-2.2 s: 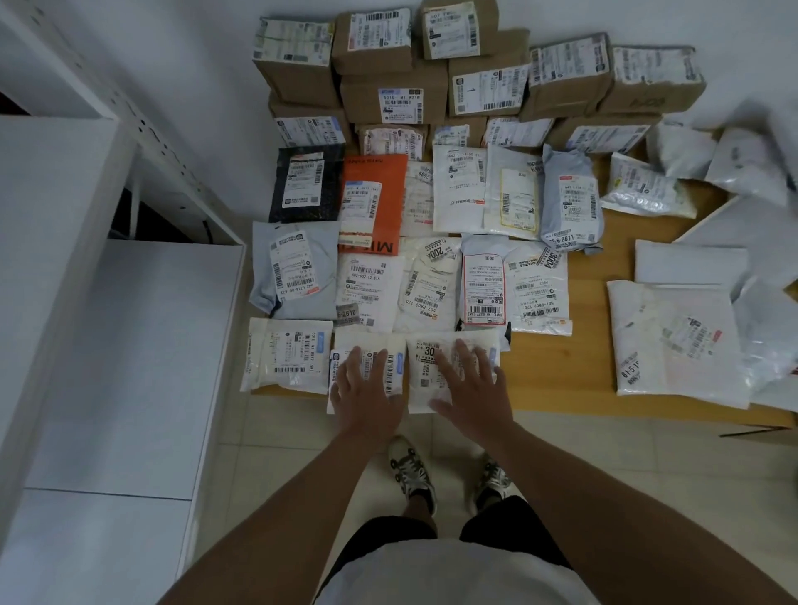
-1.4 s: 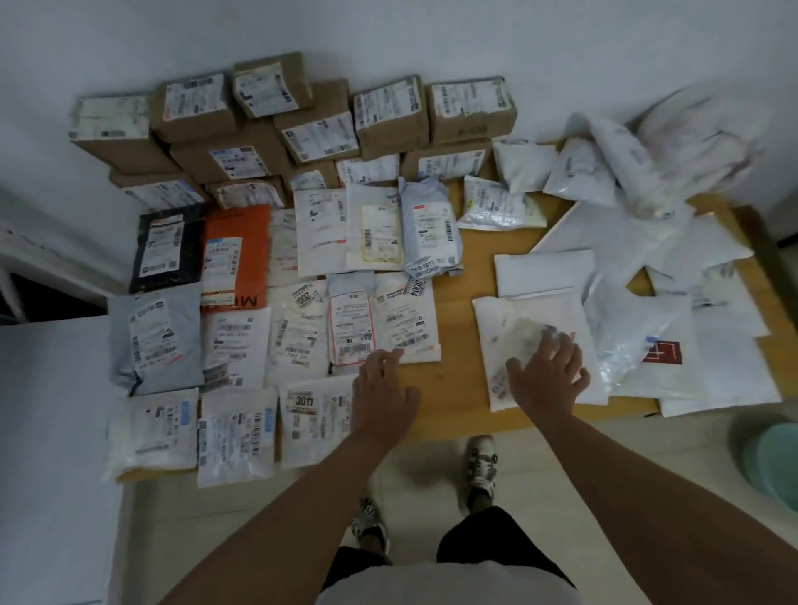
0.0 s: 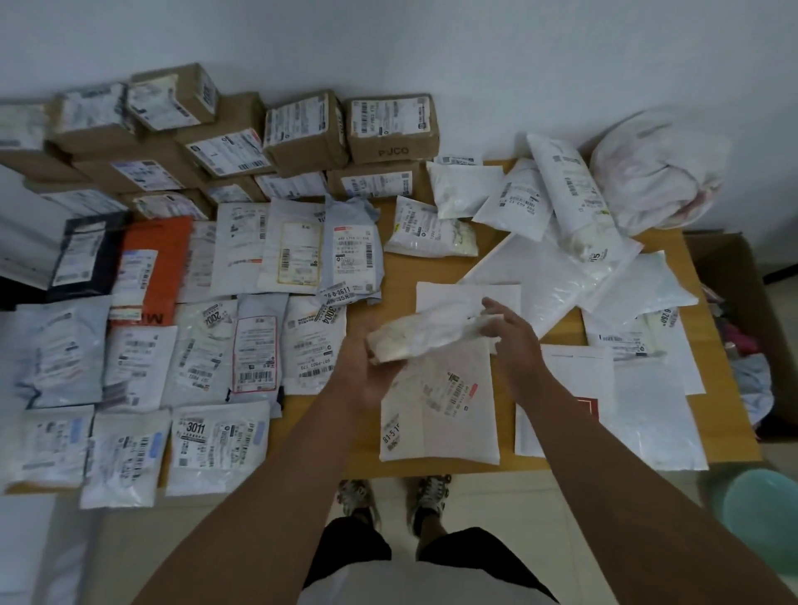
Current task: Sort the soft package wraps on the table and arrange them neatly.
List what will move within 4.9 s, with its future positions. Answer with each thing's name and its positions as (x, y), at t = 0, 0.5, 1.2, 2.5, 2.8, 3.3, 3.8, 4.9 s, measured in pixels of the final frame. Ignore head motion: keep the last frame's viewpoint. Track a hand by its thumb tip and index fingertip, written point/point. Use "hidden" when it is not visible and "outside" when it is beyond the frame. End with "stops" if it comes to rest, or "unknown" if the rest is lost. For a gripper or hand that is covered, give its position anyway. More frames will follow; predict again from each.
large cream flat mailer: (440, 405) (440, 405) (440, 405) (440, 405) (440, 405) (435, 372) (435, 380) (428, 378)
glossy white pouch marked 2005: (430, 332) (451, 382) (467, 390) (438, 319) (424, 320) (515, 307) (551, 290) (551, 290)
flat white mailer marked 44-6-2611: (468, 299) (468, 299) (468, 299) (611, 354) (618, 356) stops
small white pouch with yellow-marked label: (431, 231) (431, 231) (427, 230) (523, 296) (517, 299) hidden hidden hidden
left hand: (380, 320)/(396, 316) (437, 387)/(414, 362) (451, 398)/(431, 336) (435, 324)/(407, 316) (401, 331)/(404, 323) (427, 328)/(418, 318) (422, 344)/(403, 326) (381, 400)/(383, 412)
right hand: (484, 333)/(473, 311) (453, 349)/(499, 327) (417, 268)/(417, 213) (527, 341)/(536, 293) (487, 323)/(520, 298) (551, 266)/(571, 236) (490, 299)/(490, 274) (453, 317)/(471, 294)

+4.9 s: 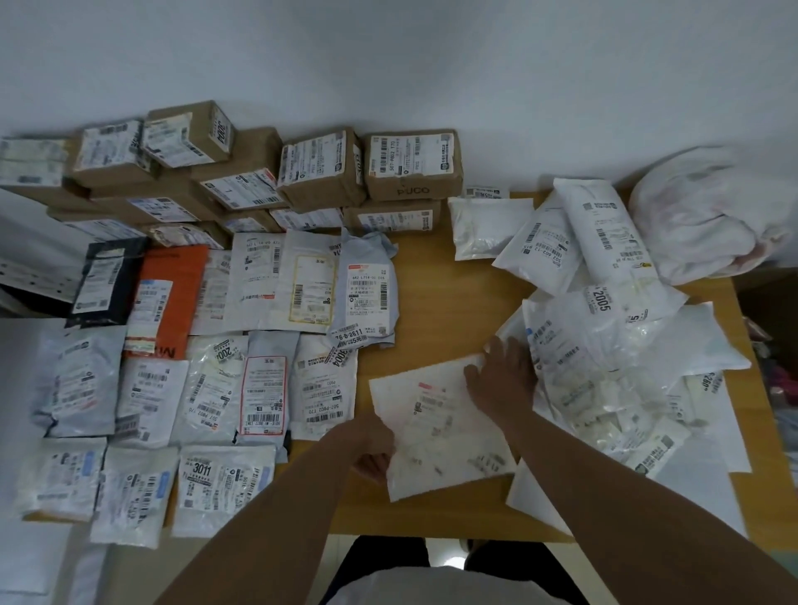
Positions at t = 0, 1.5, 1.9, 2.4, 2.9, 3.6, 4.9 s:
large cream flat mailer: (441, 425) (461, 375) (461, 336) (451, 304) (431, 297) (427, 287) (429, 295)
white pouch marked 1004: (489, 227) (489, 227) (489, 227) (489, 227) (489, 227) (489, 227) (502, 199)
left hand: (390, 453)/(391, 467) (449, 379)/(407, 360) (438, 355)/(420, 340) (395, 310)/(377, 276) (394, 311)/(367, 273) (398, 313)/(370, 275) (415, 318)/(372, 274)
right hand: (471, 366)/(492, 340) (485, 360)/(532, 340) (461, 333)/(499, 298) (419, 332)/(451, 293) (400, 324)/(425, 283) (392, 313)/(420, 271) (470, 242)/(469, 223)

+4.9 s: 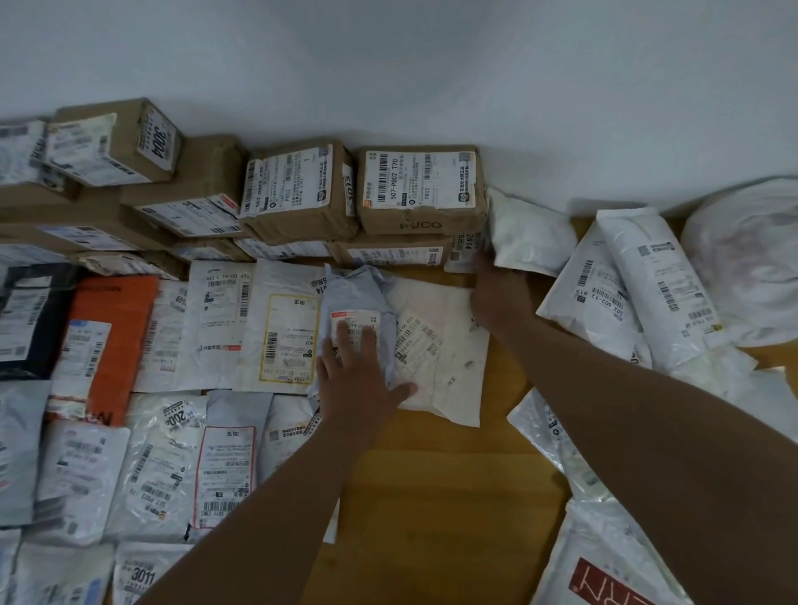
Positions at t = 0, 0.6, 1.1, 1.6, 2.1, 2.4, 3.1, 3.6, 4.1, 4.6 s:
white pouch marked 1004: (529, 233) (525, 253) (533, 244) (567, 252) (499, 480) (408, 585) outside (282, 603) stops
white mailer with red LRN logo: (605, 568) (605, 568) (605, 568) (605, 568) (605, 568) (605, 568) (605, 568) (605, 568) (617, 595) (511, 567)
left hand: (416, 381)/(364, 322) (409, 380)/(361, 323) (418, 385)/(388, 325) (472, 363)/(444, 325) (442, 484)/(439, 460) (354, 596)/(338, 558) outside/(200, 599) outside/(201, 602) outside/(344, 592) outside/(463, 575)
right hand: (484, 280)/(483, 255) (419, 371)/(445, 321) (474, 314)/(483, 287) (565, 295)/(610, 262) (555, 464)/(591, 418) (444, 571)/(462, 525) outside/(352, 559) outside/(351, 566) outside/(547, 589) outside

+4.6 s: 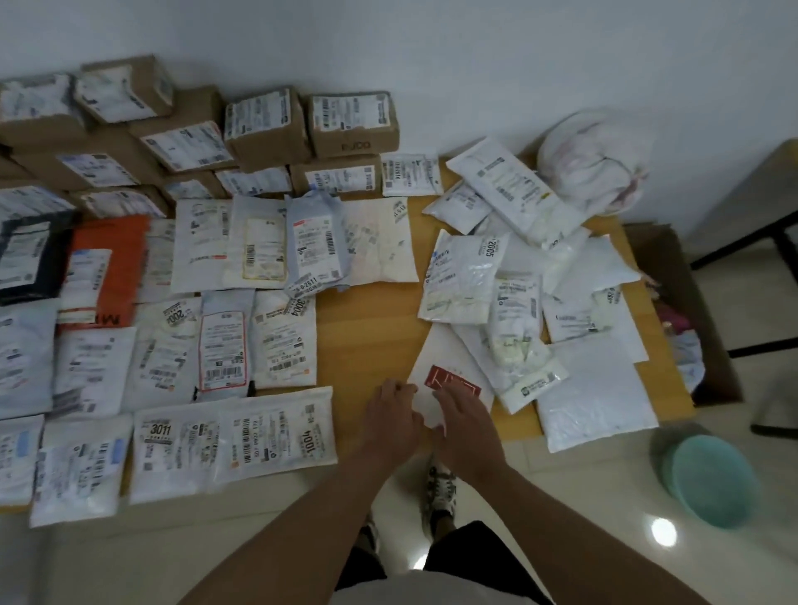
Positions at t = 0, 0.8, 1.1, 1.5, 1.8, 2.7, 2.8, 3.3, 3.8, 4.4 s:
glossy white pouch marked 2005: (463, 277) (463, 277) (463, 277) (463, 277) (463, 277) (463, 277) (463, 277) (409, 286) (482, 235) (482, 235)
white mailer with red LRN logo: (449, 380) (451, 357) (396, 369) (388, 353) (395, 353) (390, 356) (385, 353) (405, 347) (388, 339) (352, 335)
left hand: (417, 409)/(414, 383) (436, 387)/(436, 375) (382, 392)/(372, 377) (341, 374)/(315, 348) (350, 364)/(351, 317) (314, 354)/(287, 323) (321, 352)/(288, 324) (388, 366)/(390, 331) (376, 349)/(377, 326) (317, 343)/(277, 310)
right hand: (432, 432)/(435, 403) (483, 335)/(505, 330) (419, 358)/(430, 332) (379, 409)/(384, 353) (431, 419)/(402, 378) (367, 393)/(377, 341) (359, 383)/(370, 336) (413, 275)/(426, 285) (391, 331)/(408, 315) (324, 357)/(336, 314)

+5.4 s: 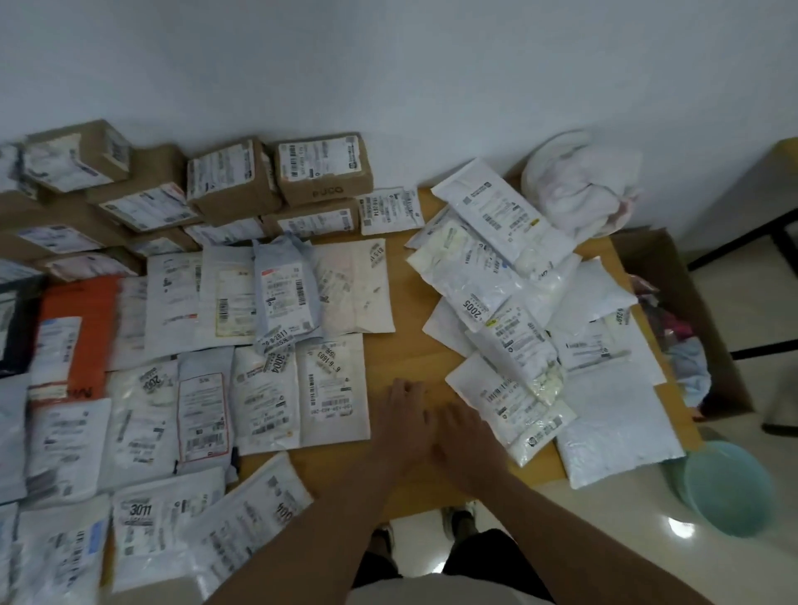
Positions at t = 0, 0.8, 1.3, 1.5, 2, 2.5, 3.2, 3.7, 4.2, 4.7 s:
flat white mailer marked 44-6-2611: (507, 407) (443, 413) (417, 415) (417, 415) (417, 415) (419, 425) (417, 434) (410, 441) (389, 487) (381, 487)
small white pouch with yellow-marked label: (521, 347) (521, 347) (510, 388) (504, 389) (499, 396) (474, 413) stops
white pouch marked 1004: (247, 524) (247, 524) (247, 524) (247, 524) (247, 524) (247, 524) (252, 532) (264, 527) (255, 512) (254, 514)
white bubble mailer: (616, 424) (620, 422) (559, 459) (555, 462) (577, 345) (535, 410) (544, 412) stops
flat white mailer with barcode label and corner sticker: (605, 346) (605, 346) (580, 357) stops
left hand: (430, 404)/(423, 382) (496, 425)/(472, 410) (510, 420)/(494, 393) (535, 448)/(520, 408) (512, 403)/(502, 402) (458, 449)/(438, 405) (326, 508)/(295, 483) (333, 532)/(301, 496) (317, 520)/(291, 487) (320, 515)/(279, 481)
right hand: (436, 443)/(443, 425) (555, 373)/(574, 347) (546, 432)/(564, 392) (549, 429)/(581, 402) (605, 349)/(622, 343) (572, 479)/(560, 429) (404, 498)/(410, 451) (395, 526)/(410, 455) (377, 542)/(373, 453) (355, 532)/(350, 463)

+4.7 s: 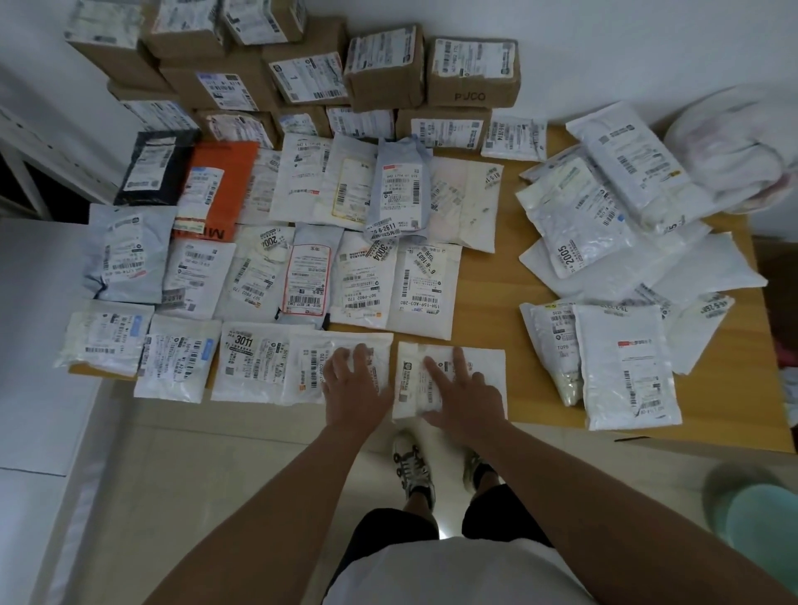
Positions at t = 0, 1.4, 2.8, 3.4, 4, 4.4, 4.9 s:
small white pouch with yellow-marked label: (555, 349) (575, 340) (610, 355) (610, 355) (610, 355) (591, 354) (552, 403)
white bubble mailer: (626, 367) (660, 317) (519, 293) (498, 291) stops
left hand: (391, 388)/(361, 350) (600, 392)/(585, 332) (477, 298)/(457, 276) (465, 300)/(425, 264) (460, 294)/(419, 266) (529, 310)/(513, 280) (514, 373)/(511, 366)
right hand: (419, 412)/(427, 354) (685, 356)/(677, 331) (547, 357)/(539, 333) (526, 343)/(517, 319) (468, 322)/(472, 279) (588, 350)/(606, 342) (542, 394)/(569, 369)

